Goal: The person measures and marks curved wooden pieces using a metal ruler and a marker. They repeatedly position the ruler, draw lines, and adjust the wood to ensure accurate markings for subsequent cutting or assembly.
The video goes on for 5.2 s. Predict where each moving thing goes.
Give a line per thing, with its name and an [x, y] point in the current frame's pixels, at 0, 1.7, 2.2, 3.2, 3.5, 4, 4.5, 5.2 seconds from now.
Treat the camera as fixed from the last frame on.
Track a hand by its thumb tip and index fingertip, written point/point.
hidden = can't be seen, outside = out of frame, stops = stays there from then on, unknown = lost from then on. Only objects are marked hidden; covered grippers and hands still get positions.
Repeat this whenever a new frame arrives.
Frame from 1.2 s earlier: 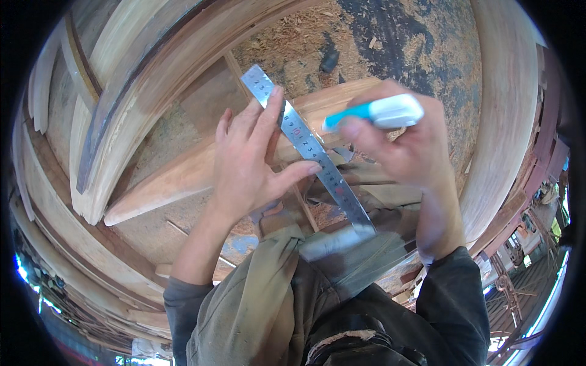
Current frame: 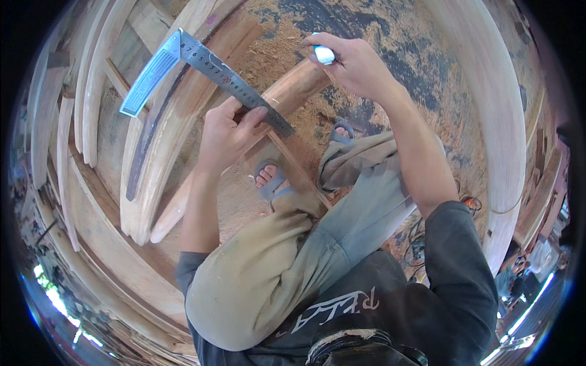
metal try square ruler: [220, 75] [248, 57] [252, 58] [251, 61] [243, 63] [167, 79] outside [372, 87]
blue and white marker pen: [322, 53] [302, 130] [300, 131] [302, 131] [304, 129] [302, 133] [385, 53] [389, 120]
left hand: [259, 107]/[257, 104] [264, 94]/[263, 89] [268, 94]/[264, 90] [266, 96]/[265, 88] [259, 97]/[258, 94] [196, 98]/[198, 87] [342, 34]/[348, 8] [235, 168]/[209, 134]
right hand: [319, 59]/[307, 44] [296, 133]/[304, 126] [293, 132]/[301, 126] [300, 134]/[300, 126] [300, 131]/[302, 123] [295, 132]/[302, 129] [342, 48]/[344, 39] [377, 115]/[388, 112]

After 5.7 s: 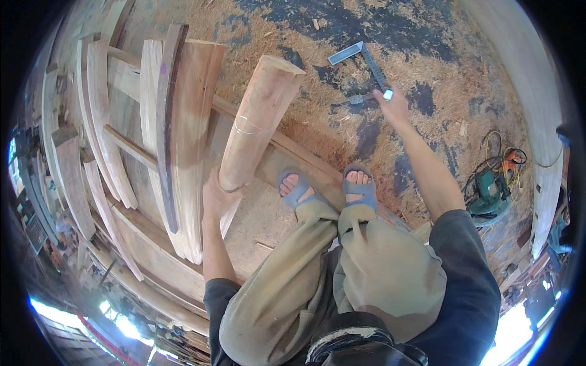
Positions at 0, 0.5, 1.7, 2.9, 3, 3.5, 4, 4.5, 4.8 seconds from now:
metal try square ruler: [372, 66] [347, 53] [347, 53] [347, 53] [347, 53] [373, 63] [372, 46] [253, 160] [253, 151]
blue and white marker pen: [388, 94] [332, 81] [329, 78] [324, 62] [355, 64] [395, 88] [404, 69] [285, 121] [283, 58]
curved tapered wooden piece with white marks: [245, 142] [249, 161] [259, 162] [264, 162] [262, 157] [257, 163] stops
left hand: [245, 188]/[223, 165] [255, 185]/[228, 171] [267, 192]/[240, 171] [278, 182]/[247, 175] [275, 180]/[241, 171] [264, 170]/[229, 159] [248, 170]/[213, 161] [271, 163]/[255, 140] [264, 174]/[249, 158]
right hand: [374, 92]/[384, 83] [310, 71]/[316, 71] [329, 67]/[319, 71] [324, 49]/[317, 57] [339, 58]/[345, 59] [381, 92]/[394, 79] [385, 73]/[401, 61] [302, 139]/[277, 133] [284, 87]/[262, 67]

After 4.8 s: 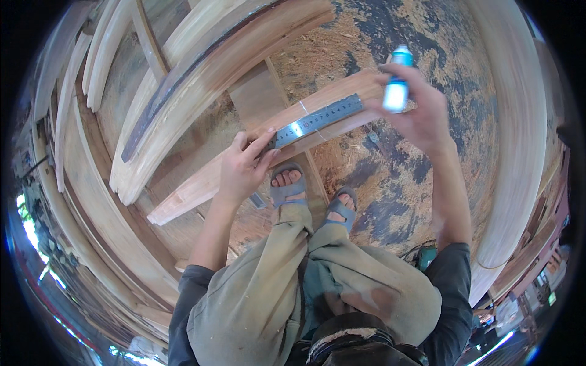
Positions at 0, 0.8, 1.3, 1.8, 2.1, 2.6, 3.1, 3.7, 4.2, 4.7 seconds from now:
metal try square ruler: [298, 129] [290, 130] [292, 129] [292, 130] [291, 130] [291, 130] [327, 145] [347, 127] stops
blue and white marker pen: [398, 81] [389, 111] [374, 121] [371, 124] [367, 127] [363, 128] [368, 167] [406, 154] [376, 116] [356, 110]
left hand: [275, 155]/[273, 131] [272, 152]/[269, 132] [270, 152]/[266, 132] [270, 152]/[266, 133] [268, 152]/[264, 133] [269, 153]/[264, 135] [305, 149]/[310, 124] [299, 102]/[289, 74] stops
right hand: [374, 99]/[378, 71] [369, 106]/[377, 98] [356, 117]/[366, 107] [353, 119]/[363, 111] [353, 121]/[362, 114] [351, 123]/[361, 116] [349, 170]/[353, 154] [392, 152]/[398, 132] [361, 115]/[367, 104] [346, 111]/[352, 99]

